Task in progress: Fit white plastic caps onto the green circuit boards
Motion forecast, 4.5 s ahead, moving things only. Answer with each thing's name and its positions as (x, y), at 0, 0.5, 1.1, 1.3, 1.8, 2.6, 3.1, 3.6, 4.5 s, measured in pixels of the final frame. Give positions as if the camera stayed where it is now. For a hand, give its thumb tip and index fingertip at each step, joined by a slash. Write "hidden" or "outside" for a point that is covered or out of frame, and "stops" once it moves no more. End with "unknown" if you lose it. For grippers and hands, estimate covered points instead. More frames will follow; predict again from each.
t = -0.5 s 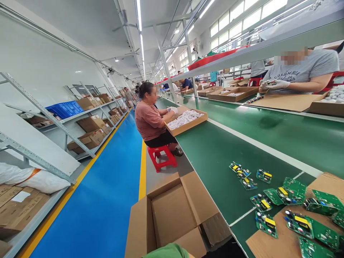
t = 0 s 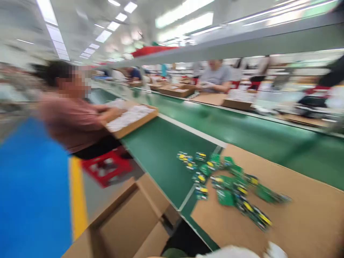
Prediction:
green circuit board: (226, 197) (226, 197) (228, 201) (232, 213) outside outside outside outside outside
white plastic cap: hidden (284, 255) outside outside outside outside outside outside outside

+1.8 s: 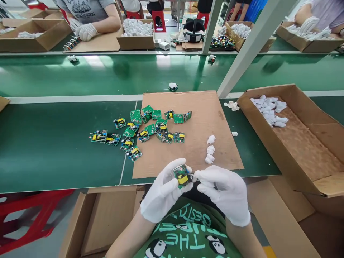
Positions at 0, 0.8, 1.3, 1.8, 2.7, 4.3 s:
green circuit board: (182, 176) (191, 180) (195, 179) (189, 181) (185, 195) hidden
white plastic cap: (197, 176) (202, 183) (205, 179) (196, 178) (186, 193) (195, 211)
left hand: (179, 179)/(183, 161) (191, 190)/(188, 166) (190, 190)/(194, 169) (189, 191)/(188, 169) (199, 195)/(203, 197) (199, 191)/(208, 215)
right hand: (200, 181)/(197, 174) (199, 192)/(204, 179) (205, 184)/(205, 173) (193, 188)/(199, 178) (191, 209)/(193, 190) (198, 217)/(194, 204)

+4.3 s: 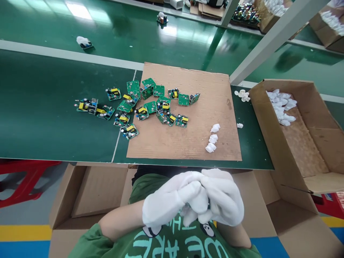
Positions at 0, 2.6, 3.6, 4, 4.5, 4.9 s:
white plastic cap: (199, 200) (195, 54) stops
green circuit board: (130, 131) (126, 135) (189, 164) (188, 163) (185, 165) (181, 169)
white plastic cap: (216, 128) (216, 128) (206, 152) (199, 168) (201, 166) (189, 168)
left hand: (203, 179)/(209, 203) (137, 134)/(125, 124) (192, 167)/(196, 150) (187, 154)/(190, 147) (181, 149)/(193, 153) (182, 151)/(194, 156)
right hand: (195, 202)/(193, 190) (224, 115)/(220, 107) (216, 162)/(219, 158) (201, 167)/(198, 157) (198, 172)/(201, 162) (192, 174)/(188, 165)

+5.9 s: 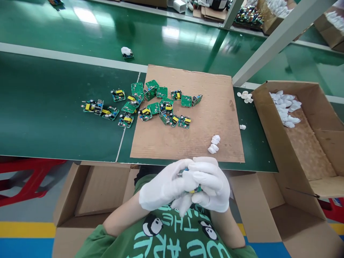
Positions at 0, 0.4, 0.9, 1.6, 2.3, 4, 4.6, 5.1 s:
green circuit board: (192, 182) (185, 182) (189, 184) (185, 186) (187, 193) (184, 171) (218, 47) (218, 47)
white plastic cap: (189, 179) (190, 181) (193, 190) (189, 187) (193, 189) hidden (220, 41) (220, 41)
left hand: (196, 177)/(201, 180) (199, 193)/(197, 186) (206, 189)/(197, 201) (200, 202)/(201, 196) (197, 174)/(200, 195) (187, 186)/(193, 163) unknown
right hand: (196, 201)/(193, 179) (189, 190)/(187, 177) (192, 204)/(197, 177) (192, 194)/(187, 182) unknown

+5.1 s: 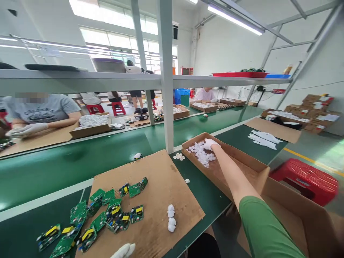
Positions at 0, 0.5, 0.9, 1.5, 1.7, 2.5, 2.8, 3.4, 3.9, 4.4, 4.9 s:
green circuit board: (137, 214) (137, 214) (137, 214) (137, 214) (137, 214) (137, 214) (137, 214) (137, 214) (135, 221) (132, 232) outside

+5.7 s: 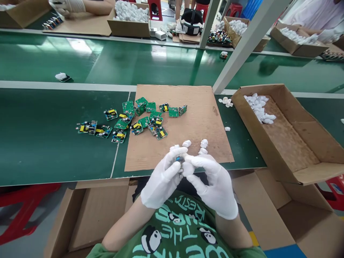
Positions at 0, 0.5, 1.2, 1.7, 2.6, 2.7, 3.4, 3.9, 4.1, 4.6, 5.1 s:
green circuit board: (180, 165) (176, 174) (189, 182) (186, 180) (183, 183) (183, 182) (183, 185) (184, 187) (184, 186) (168, 180) hidden
white plastic cap: (188, 168) (182, 174) (186, 186) (187, 179) (183, 184) (182, 184) (187, 190) (186, 192) (183, 186) (176, 182) hidden
left hand: (180, 160)/(186, 149) (176, 160)/(191, 148) (196, 188)/(193, 185) unknown
right hand: (189, 173)/(190, 161) (182, 176)/(178, 178) (187, 197)/(188, 179) (192, 193)/(193, 175) (180, 197)/(183, 172) (178, 195)/(184, 170) (186, 205)/(184, 179) (187, 204)/(183, 177) (185, 200)/(182, 174) (177, 192)/(173, 174) unknown

